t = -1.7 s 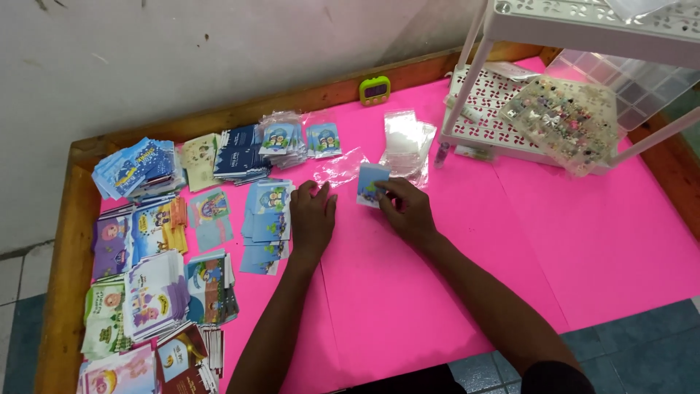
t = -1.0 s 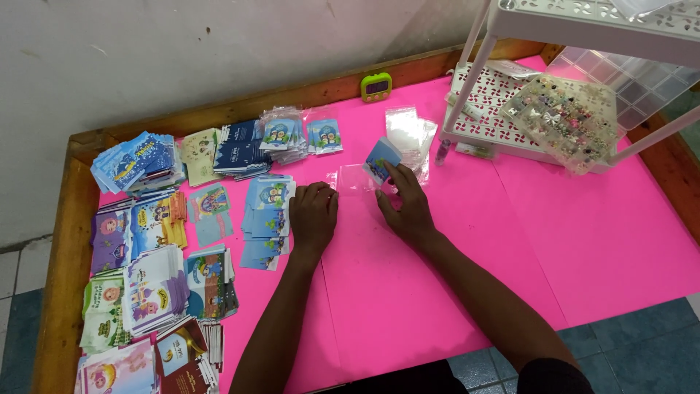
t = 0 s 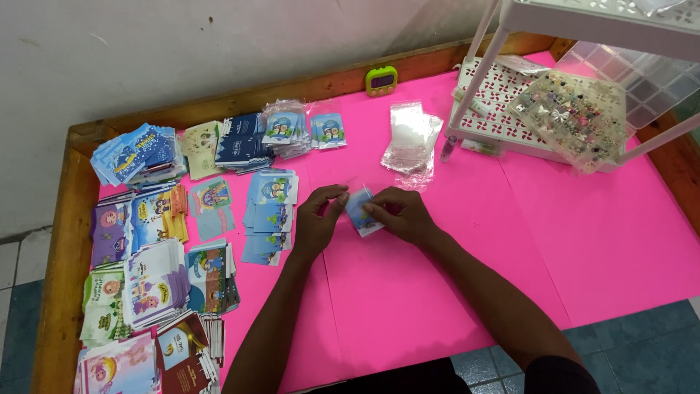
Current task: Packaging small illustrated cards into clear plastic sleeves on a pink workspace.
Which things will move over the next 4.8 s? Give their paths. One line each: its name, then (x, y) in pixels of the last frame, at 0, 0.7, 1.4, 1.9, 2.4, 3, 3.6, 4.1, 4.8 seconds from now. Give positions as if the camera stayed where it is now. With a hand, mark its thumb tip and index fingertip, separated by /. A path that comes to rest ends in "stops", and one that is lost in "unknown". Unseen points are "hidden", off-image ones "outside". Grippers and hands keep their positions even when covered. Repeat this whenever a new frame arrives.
folded blue illustrated card: (363, 211) (357, 206) (372, 194) (358, 205) (351, 204) (370, 217) (359, 193) (364, 188) (367, 191)
clear plastic sleeve: (355, 199) (348, 202) (358, 199) (353, 214) (348, 213) (358, 213) (350, 192) (353, 188) (354, 187)
left hand: (346, 197)/(347, 193) (333, 193)/(340, 191) (335, 204)/(348, 198) (334, 196)/(348, 205) (337, 190)/(340, 207) (346, 205)/(351, 206) (352, 200)/(354, 195) (356, 202)/(356, 192) (344, 199)/(351, 196)
right hand: (367, 207)/(370, 210) (366, 207)/(363, 211) (372, 195)/(373, 184) (372, 213)/(366, 205) (370, 202)/(364, 194) (378, 202)/(369, 196) (367, 201)/(371, 182) (370, 200)/(370, 196) (380, 196)/(379, 188)

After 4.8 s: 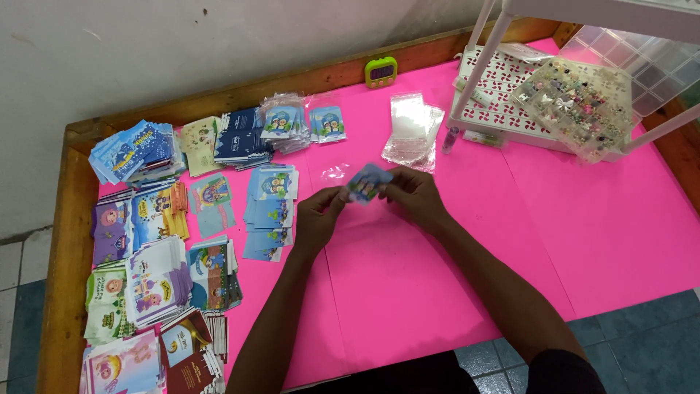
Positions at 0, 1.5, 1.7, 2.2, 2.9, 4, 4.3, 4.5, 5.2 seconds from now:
folded blue illustrated card: (367, 184) (368, 181) (367, 185) (359, 198) (359, 193) (298, 179) (330, 144) (333, 123) (332, 125)
clear plastic sleeve: (354, 181) (364, 185) (364, 189) (359, 198) (359, 193) (298, 179) (330, 143) (333, 120) (332, 123)
left hand: (344, 193)/(351, 189) (346, 202)/(321, 161) (348, 203)/(324, 161) (350, 204)/(327, 161) (351, 202)/(355, 193) (289, 183)/(280, 171) (324, 148)/(327, 131) (331, 127)/(333, 112) (338, 179)/(333, 163)
right hand: (380, 189)/(380, 181) (384, 183)/(384, 176) (386, 183)/(382, 178) (380, 191)/(372, 179) (383, 182)/(372, 177) (377, 190)/(382, 164) (375, 191)/(380, 166) (376, 190)/(379, 166) (378, 188)/(378, 180)

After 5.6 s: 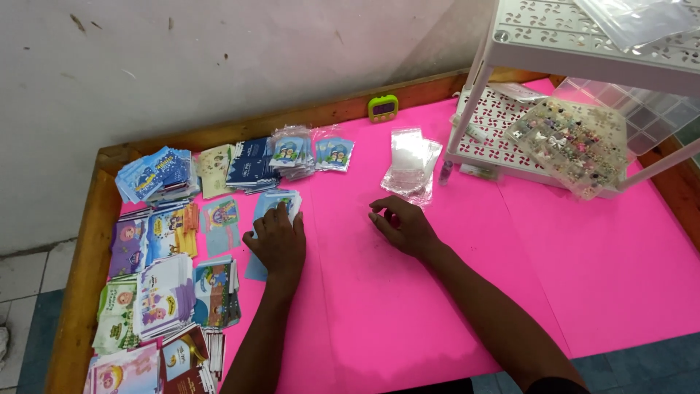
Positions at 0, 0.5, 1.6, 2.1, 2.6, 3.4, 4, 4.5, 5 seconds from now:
unfolded blue card with white back: (278, 204) (278, 207) (279, 210) (343, 206) (347, 222) stops
glue stick: (445, 172) (445, 172) (445, 172) (445, 172) (445, 172) (362, 231) (371, 235) (379, 213) (381, 217)
left hand: (299, 214)/(280, 206) (283, 209)/(271, 208) (282, 206)/(286, 231) (330, 222)/(324, 213) (350, 237)/(350, 225) stops
right hand: (374, 215)/(374, 209) (374, 215)/(374, 210) (370, 218)/(370, 201) (374, 214)/(379, 201) (435, 176)/(466, 164) (354, 246)/(356, 233) (367, 244)/(365, 235) (377, 225)/(376, 210) (378, 229)/(377, 213)

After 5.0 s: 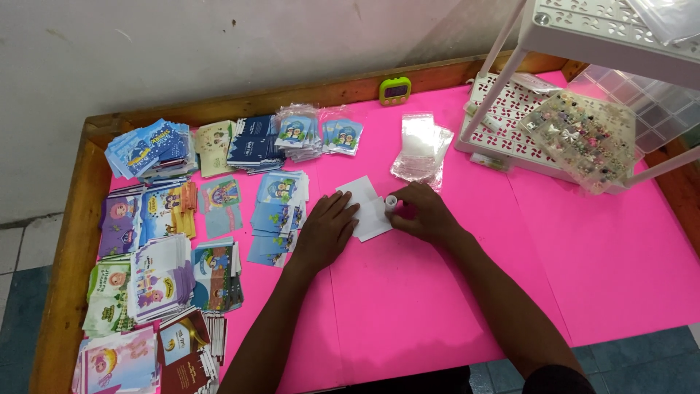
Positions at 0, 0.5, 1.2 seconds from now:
glue stick: (390, 204) (370, 229) (403, 194)
right hand: (388, 216)/(388, 199) (364, 240)/(363, 228) (393, 197)/(402, 191)

